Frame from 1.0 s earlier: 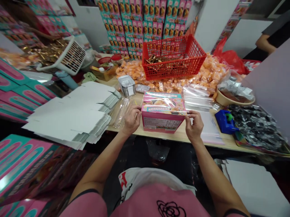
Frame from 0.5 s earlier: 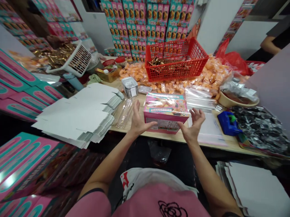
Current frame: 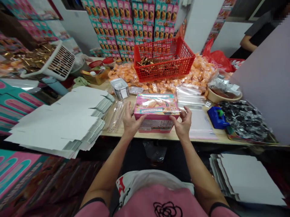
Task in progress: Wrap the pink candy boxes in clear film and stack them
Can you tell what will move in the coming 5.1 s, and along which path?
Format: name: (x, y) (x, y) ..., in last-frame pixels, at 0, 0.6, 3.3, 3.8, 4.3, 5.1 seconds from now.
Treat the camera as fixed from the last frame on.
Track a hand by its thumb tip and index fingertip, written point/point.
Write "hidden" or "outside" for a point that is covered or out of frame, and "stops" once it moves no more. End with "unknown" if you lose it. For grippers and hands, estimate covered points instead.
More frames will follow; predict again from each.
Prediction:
pink candy box: (157, 112) (156, 112) (159, 120) (159, 122) (159, 120) (160, 116)
clear film bag: (157, 108) (156, 107) (158, 119) (159, 120) (159, 109) (159, 102)
left hand: (147, 115)/(129, 101) (137, 104)/(139, 102) (150, 100)/(149, 101) unknown
right hand: (169, 116)/(183, 107) (183, 103)/(175, 105) (167, 102)/(167, 102) (165, 103)/(165, 103) (173, 94)/(173, 95) (173, 96)/(176, 99)

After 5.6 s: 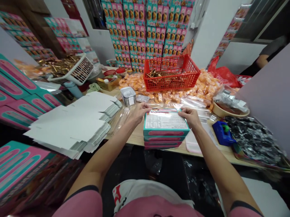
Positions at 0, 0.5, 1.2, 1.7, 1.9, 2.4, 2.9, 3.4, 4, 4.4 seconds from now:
pink candy box: (165, 128) (164, 130) (163, 129) (166, 129) (166, 129) (168, 129) (166, 109) (165, 122) (165, 125) (165, 125)
clear film bag: (165, 113) (165, 115) (165, 114) (165, 113) (165, 112) (165, 114) (167, 98) (165, 129) (161, 161) (160, 165)
right hand: (177, 113)/(182, 115) (179, 114)/(178, 111) (179, 113)/(182, 113) (178, 111)/(179, 111) (178, 111)/(179, 111) (178, 112)/(181, 113) (181, 99)/(184, 102) (180, 138)/(179, 138) (179, 180)/(175, 176) (178, 180)/(174, 179)

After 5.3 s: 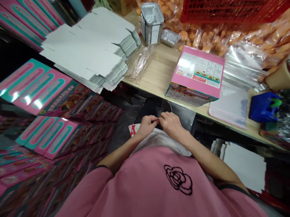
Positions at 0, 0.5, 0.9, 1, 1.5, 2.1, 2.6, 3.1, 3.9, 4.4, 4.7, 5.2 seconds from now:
clear film bag: (178, 115) (178, 114) (180, 115) (182, 115) (182, 115) (191, 104) (198, 87) (199, 83) (193, 81) (193, 80) stops
left hand: (159, 122)/(162, 124) (159, 118)/(160, 121) (162, 116)/(163, 118) (163, 114)/(164, 116) (165, 107)/(166, 109) (169, 99)/(169, 101) (175, 81)/(174, 84) (176, 78)/(173, 84) (176, 77)/(173, 83) (176, 77)/(172, 83) (175, 78)/(172, 82) (171, 76)/(167, 76)
right hand: (160, 120)/(160, 123) (174, 114)/(172, 115) (198, 157)/(200, 154) (200, 153)/(202, 151) (191, 123)/(193, 122) (212, 117)/(210, 118) (221, 99)/(220, 100) (220, 95)/(223, 93) (196, 86)/(199, 90) stops

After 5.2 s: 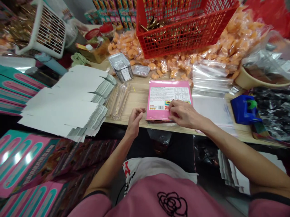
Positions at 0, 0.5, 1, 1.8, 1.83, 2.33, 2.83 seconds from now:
left hand: (144, 113)/(142, 112) (157, 116)/(150, 102) (172, 135)/(172, 123) (168, 130)/(174, 118) (168, 130)/(174, 118) (167, 128)/(175, 119) (167, 125)/(168, 113)
right hand: (170, 115)/(174, 118) (169, 115)/(173, 118) (169, 115)/(173, 118) (191, 117)/(195, 117) (191, 116)/(195, 117) (193, 112)/(197, 117) (195, 110)/(200, 116)

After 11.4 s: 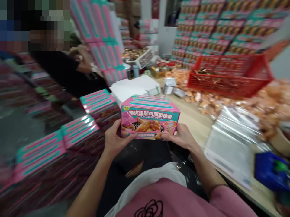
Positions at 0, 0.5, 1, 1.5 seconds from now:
pink candy box: (150, 118) (192, 115) (193, 114) (194, 111)
left hand: (137, 133)/(129, 122) (186, 110)/(181, 106) (186, 107)/(182, 94) (231, 160)/(229, 158)
right hand: (161, 135)/(163, 126) (221, 119)/(209, 131) (221, 147)/(221, 149) (225, 147)/(222, 149)

